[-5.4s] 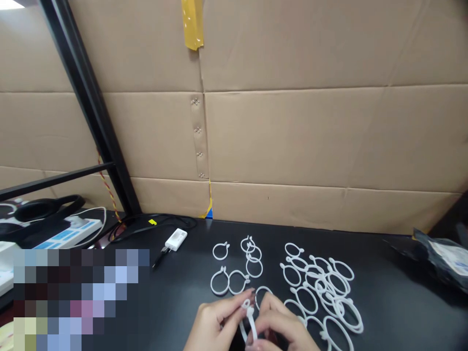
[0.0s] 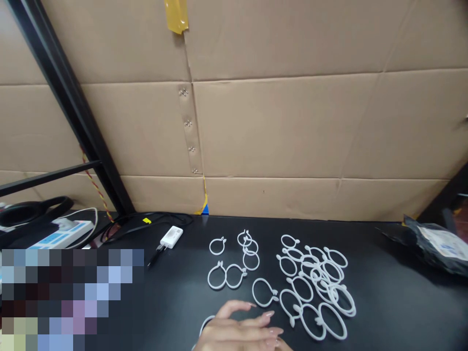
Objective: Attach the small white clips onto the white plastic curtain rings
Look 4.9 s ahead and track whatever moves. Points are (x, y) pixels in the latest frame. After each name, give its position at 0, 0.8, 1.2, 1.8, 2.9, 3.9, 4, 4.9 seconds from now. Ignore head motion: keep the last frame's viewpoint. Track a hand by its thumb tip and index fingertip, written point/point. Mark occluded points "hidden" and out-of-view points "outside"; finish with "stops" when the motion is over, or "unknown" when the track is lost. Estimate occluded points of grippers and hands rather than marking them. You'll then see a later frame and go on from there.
white plastic curtain ring: (251, 260) (251, 260) (251, 260) (251, 259) (252, 290) (257, 332) (256, 328) (255, 340)

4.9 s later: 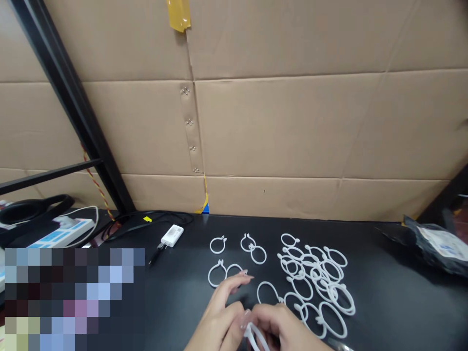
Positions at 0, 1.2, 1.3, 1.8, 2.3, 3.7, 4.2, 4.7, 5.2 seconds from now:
white plastic curtain ring: (255, 337) (262, 327) (261, 325) (295, 254) hidden hidden hidden hidden hidden
white plastic curtain ring: (268, 293) (268, 293) (268, 293) (268, 293) (269, 296) hidden hidden hidden (260, 339)
left hand: (244, 316)/(248, 335) (232, 294)/(238, 313) (233, 292)/(241, 308) (234, 286)/(243, 296) (238, 290)/(245, 296) (239, 302)/(250, 279) (238, 300)/(248, 275) stops
right hand: outside/(256, 349) outside/(263, 331) outside/(262, 333) (286, 253)/(292, 249) (276, 310)/(279, 296) unknown

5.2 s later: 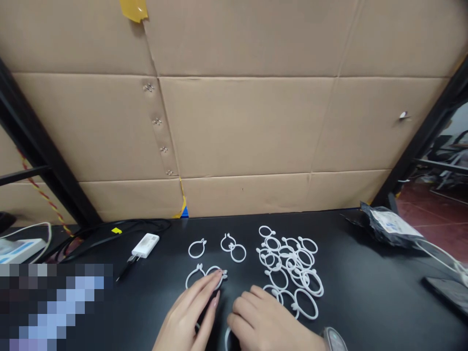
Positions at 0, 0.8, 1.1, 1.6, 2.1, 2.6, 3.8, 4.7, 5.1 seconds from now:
white plastic curtain ring: (229, 338) (232, 332) (237, 307) (216, 317) (219, 319) (230, 333) (229, 337) (223, 341) (223, 347)
left hand: (215, 303)/(222, 277) (215, 304)/(224, 278) (231, 331)/(228, 278) (219, 312)/(231, 292) (220, 309)/(227, 284) (228, 328)/(240, 303) (223, 321)/(233, 284) (224, 342)/(238, 298) (234, 338)/(248, 317)
right hand: (232, 326)/(239, 330) (241, 308)/(235, 316) (233, 294)/(238, 299) (240, 299)/(230, 289) (224, 333)/(226, 321) outside/(213, 307) outside/(226, 343) outside/(214, 328) outside

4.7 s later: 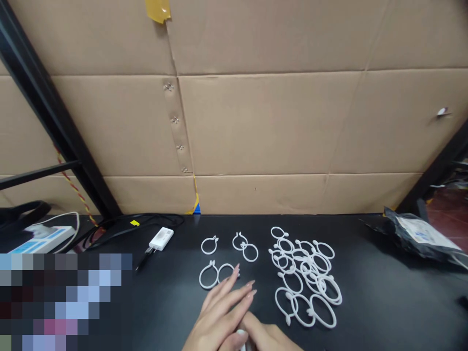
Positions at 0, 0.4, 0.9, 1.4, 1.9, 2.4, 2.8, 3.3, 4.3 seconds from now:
white plastic curtain ring: (242, 340) (242, 344) (256, 311) (248, 316) (251, 339) (249, 317) (244, 310) (239, 299) (246, 306)
left hand: (240, 341)/(253, 298) (249, 337)/(263, 319) (244, 334)/(250, 289) (242, 324)/(241, 278) (244, 333)/(244, 282) (254, 335)/(252, 290) (239, 315)/(244, 307) (238, 315)/(239, 308) (233, 312)/(239, 306)
right hand: outside/(227, 325) outside (240, 319)/(248, 322) (234, 328)/(247, 336) (240, 311)/(245, 341) (251, 280)/(248, 315) (251, 294)/(236, 287) (260, 284)/(244, 266) (277, 256)/(254, 267)

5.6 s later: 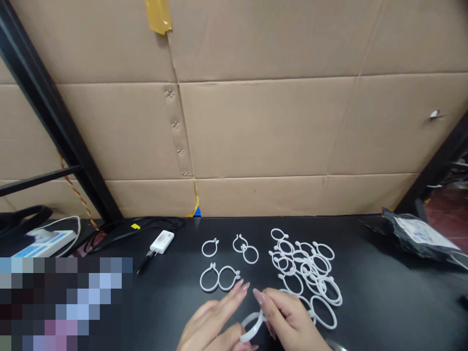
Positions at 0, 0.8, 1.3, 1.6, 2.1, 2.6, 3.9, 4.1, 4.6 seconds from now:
white plastic curtain ring: (252, 326) (239, 314) (246, 303) (264, 268) hidden hidden hidden hidden hidden
white plastic curtain ring: (209, 280) (209, 280) (209, 280) (209, 280) (217, 278) (223, 271) (242, 327) (237, 321) (241, 316)
left hand: (249, 337)/(239, 341) (232, 320)/(242, 317) (236, 315)/(246, 312) (226, 298)/(234, 272) (225, 286)/(225, 256) (220, 282)/(230, 266) (236, 313)/(250, 305) (227, 306)/(241, 299) (230, 309)/(243, 315)
right hand: (257, 291)/(274, 324) (246, 323)/(259, 333) (243, 321)/(248, 323) (261, 277)/(266, 289) (278, 267)/(274, 258) (260, 286)/(253, 275) (246, 348)/outside (245, 343)/outside (245, 307)/(258, 340)

